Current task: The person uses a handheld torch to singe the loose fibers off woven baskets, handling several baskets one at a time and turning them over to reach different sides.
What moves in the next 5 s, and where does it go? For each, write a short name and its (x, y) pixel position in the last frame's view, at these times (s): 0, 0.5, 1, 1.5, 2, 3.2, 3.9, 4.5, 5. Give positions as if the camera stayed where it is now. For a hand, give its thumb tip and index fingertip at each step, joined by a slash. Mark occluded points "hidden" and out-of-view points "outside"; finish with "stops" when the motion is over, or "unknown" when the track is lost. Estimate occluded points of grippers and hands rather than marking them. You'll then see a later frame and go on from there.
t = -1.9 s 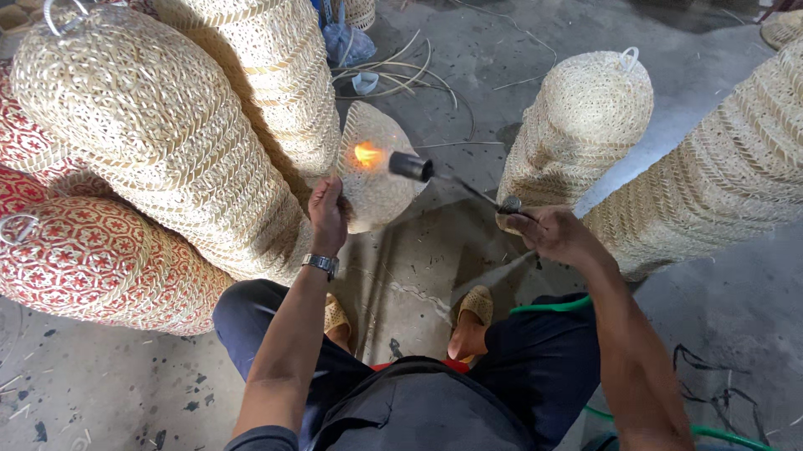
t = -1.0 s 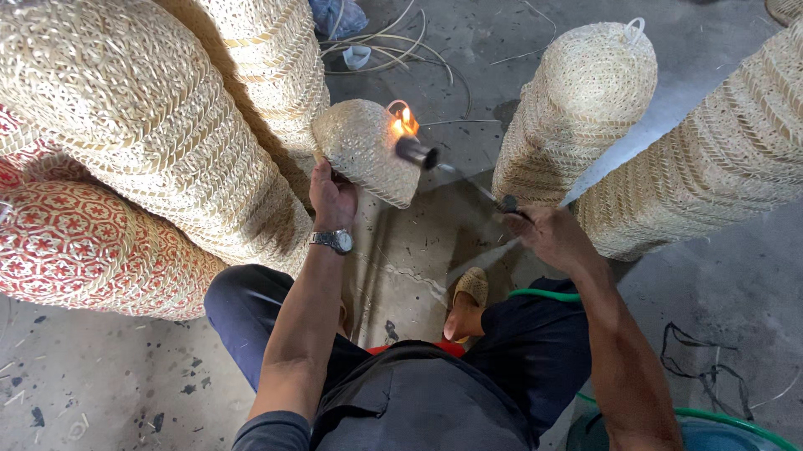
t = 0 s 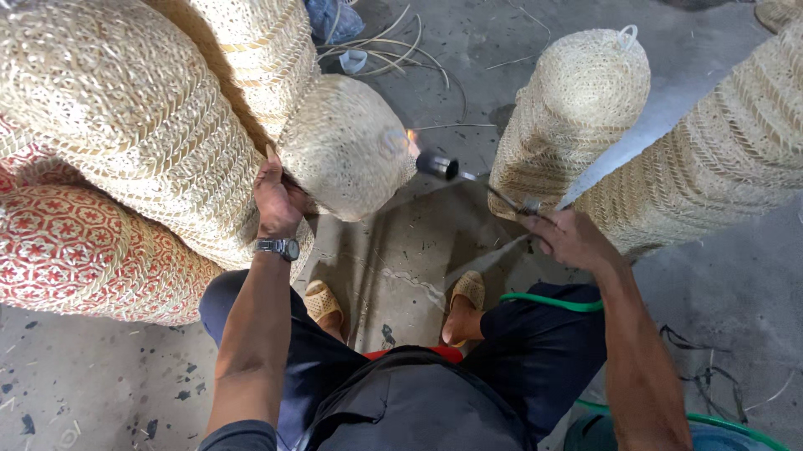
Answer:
handheld gas torch: (482, 184) (450, 191) (499, 150) (521, 106) (533, 119) (516, 123) (506, 135) (504, 125) (483, 112)
small woven basket with white loop: (346, 147) (355, 154) (374, 192) (403, 195) (365, 120) (353, 113) (359, 109) (389, 129) (389, 129)
left hand: (271, 155)/(279, 153) (316, 160)/(325, 164) (325, 190)/(327, 186) (351, 201)/(355, 194) (324, 155)/(329, 148) (382, 128)/(364, 92) (375, 131)/(369, 105) (429, 248)/(419, 224) (464, 328)/(473, 320)
right hand: (526, 220)/(543, 249) (500, 231)/(512, 247) (532, 191)/(544, 218) (531, 161)/(528, 186) (533, 172)/(528, 180) (514, 176)/(514, 182) (508, 179)/(510, 190) (503, 176)/(507, 181) (488, 168)/(496, 173)

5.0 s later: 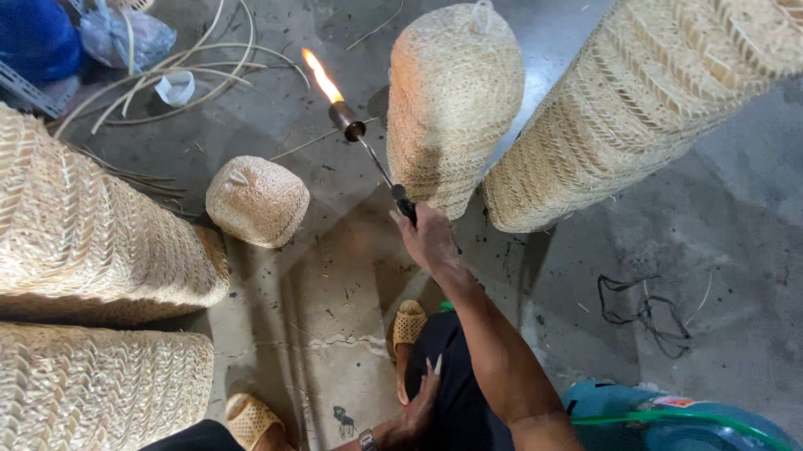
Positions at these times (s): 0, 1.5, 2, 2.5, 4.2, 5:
handheld gas torch: (371, 153) (375, 185) (332, 170) (335, 182) hidden (342, 193)
left hand: (439, 379)/(444, 361) outside unknown
right hand: (401, 216)/(411, 216) (402, 241)/(422, 241) (357, 215)/(372, 211) (355, 223)/(369, 219) unknown

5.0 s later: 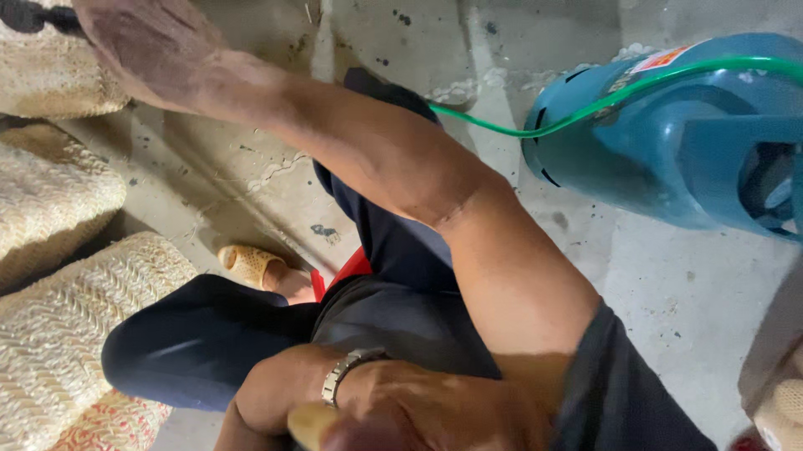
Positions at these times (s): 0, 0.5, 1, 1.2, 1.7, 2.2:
handheld gas torch: (19, 15) (12, 10) (50, 25) outside outside outside
left hand: (470, 420)/(536, 441) (489, 427)/(543, 437) (507, 434)/(549, 409) (446, 361)/(490, 343) outside outside
right hand: (87, 37)/(91, 19) (130, 59)/(139, 41) (136, 42)/(127, 15) (112, 60)/(123, 29) outside outside

